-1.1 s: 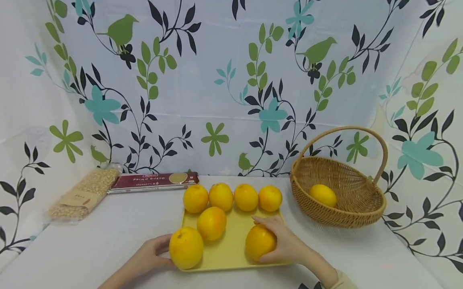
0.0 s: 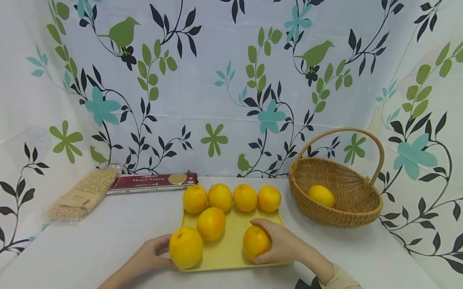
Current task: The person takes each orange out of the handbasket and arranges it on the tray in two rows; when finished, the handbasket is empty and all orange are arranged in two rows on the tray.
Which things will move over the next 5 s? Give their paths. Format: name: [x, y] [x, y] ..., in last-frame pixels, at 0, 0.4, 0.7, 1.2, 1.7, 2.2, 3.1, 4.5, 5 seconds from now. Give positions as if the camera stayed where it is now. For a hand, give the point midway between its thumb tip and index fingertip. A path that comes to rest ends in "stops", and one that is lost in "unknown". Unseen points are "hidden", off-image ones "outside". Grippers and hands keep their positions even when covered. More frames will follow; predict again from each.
orange: [211, 224] [211, 224] [210, 225] [211, 226] [218, 236] [220, 246] stops
right hand: [248, 238] [224, 228] [208, 226] [209, 223] [210, 234] [213, 238] [255, 197] [313, 170] [314, 182]

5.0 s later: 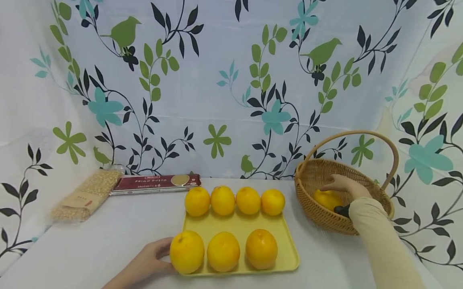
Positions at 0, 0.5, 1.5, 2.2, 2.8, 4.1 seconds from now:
orange: [327, 200] [327, 202] [327, 177] [321, 184] [299, 240] [289, 246]
right hand: [320, 184] [320, 196] [324, 170] [320, 177] [296, 230] [277, 224]

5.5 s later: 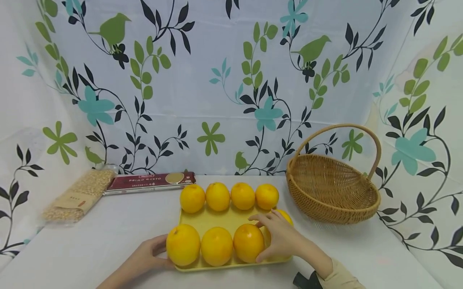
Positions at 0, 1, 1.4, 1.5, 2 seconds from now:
right hand: [248, 238] [258, 224] [269, 216] [270, 220] unknown

